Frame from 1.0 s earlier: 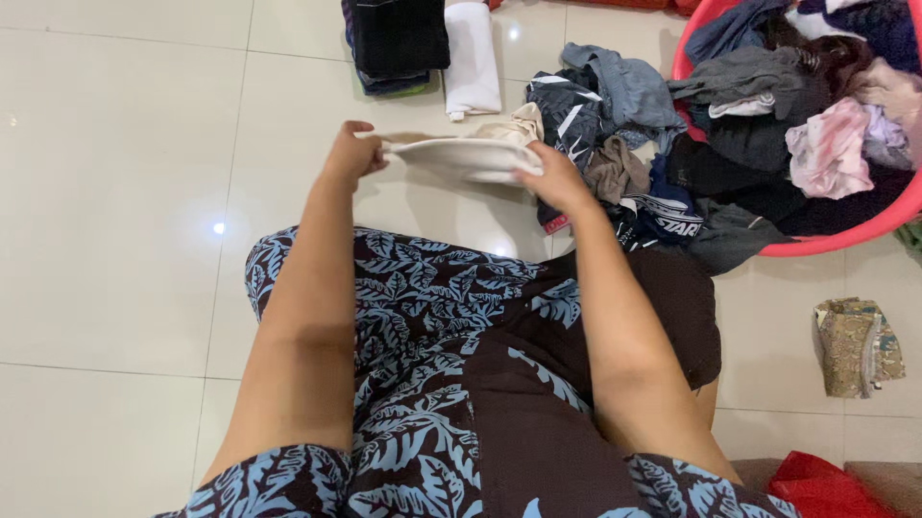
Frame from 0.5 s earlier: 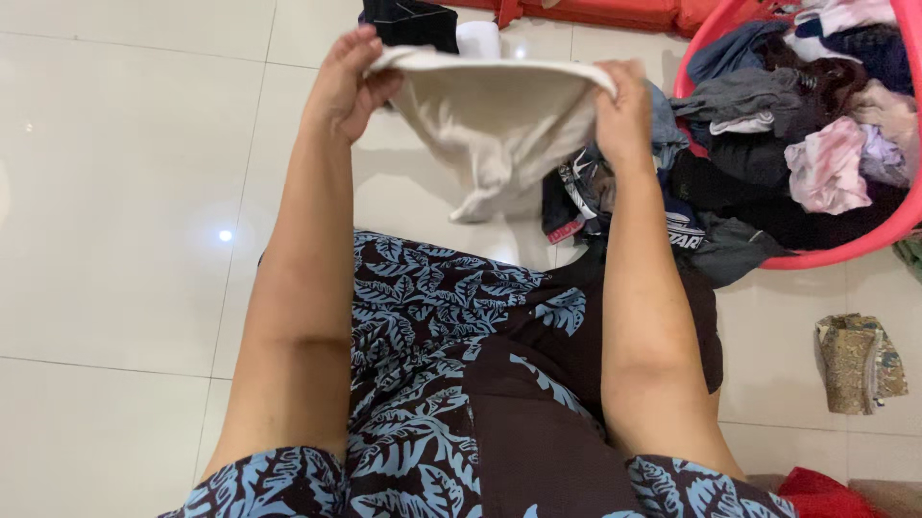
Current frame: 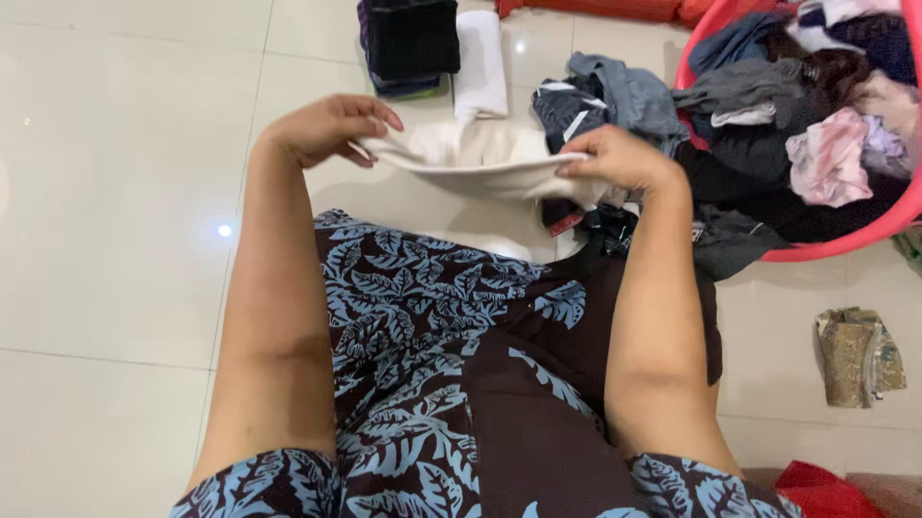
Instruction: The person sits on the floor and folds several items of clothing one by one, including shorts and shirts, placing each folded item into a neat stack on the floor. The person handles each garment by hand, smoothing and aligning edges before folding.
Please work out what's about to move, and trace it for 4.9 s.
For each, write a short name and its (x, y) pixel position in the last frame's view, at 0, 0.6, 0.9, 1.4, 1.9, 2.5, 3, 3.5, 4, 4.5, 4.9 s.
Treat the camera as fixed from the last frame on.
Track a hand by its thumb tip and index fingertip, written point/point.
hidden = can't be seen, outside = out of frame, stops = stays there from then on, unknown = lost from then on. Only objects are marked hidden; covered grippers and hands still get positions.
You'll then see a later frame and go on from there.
cream undershirt: (475, 158) (493, 80) (472, 174) (462, 180) (464, 166) (436, 151) (425, 146) (411, 147) (412, 146) (408, 146) (423, 142)
left hand: (386, 130)/(399, 127) (358, 76)/(380, 56) (394, 193)/(396, 200) (398, 220)/(396, 198) (396, 137)/(387, 131) (371, 111)/(360, 100) (429, 171)/(416, 127) (413, 170)/(392, 125) (413, 166)/(391, 121) (414, 173)/(393, 128) (396, 102)/(423, 109)
right hand: (567, 171)/(561, 165) (615, 99)/(609, 93) (539, 213)/(540, 213) (515, 212)/(519, 201) (534, 149)/(540, 145) (499, 123)/(511, 113) (432, 155)/(449, 120) (480, 167)/(502, 160) (482, 159)/(492, 157) (448, 157)/(471, 159) (433, 157)/(425, 144)

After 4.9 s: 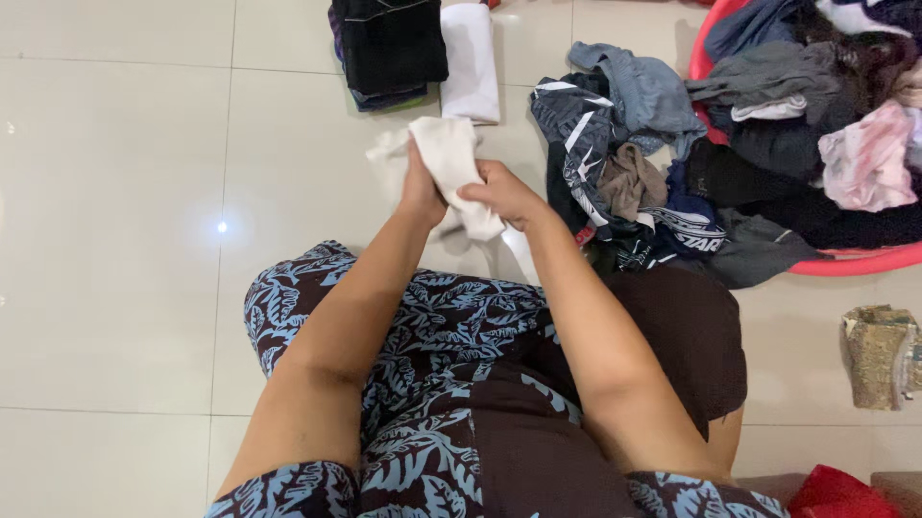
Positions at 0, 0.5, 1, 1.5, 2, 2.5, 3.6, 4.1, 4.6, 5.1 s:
cream undershirt: (447, 173) (471, 192) (469, 188) (470, 175) (464, 177) (468, 180) (480, 188) (471, 50) (484, 61) (482, 38)
left hand: (416, 132)/(443, 132) (456, 170)/(454, 163) (460, 212)/(444, 187) (459, 191)/(453, 151) (463, 224)/(451, 179) (451, 174)/(448, 183) (458, 154)/(436, 131) (476, 118)/(465, 72) (436, 89)/(400, 38) (507, 124)/(500, 70)
right hand: (460, 192)/(450, 176) (476, 269)/(464, 250) (492, 210)/(493, 190) (457, 217)/(478, 171) (492, 243)/(475, 205) (510, 201)/(495, 187) (480, 186)/(491, 161) (482, 62)/(495, 47) (492, 77)/(517, 68) (530, 97)/(556, 63)

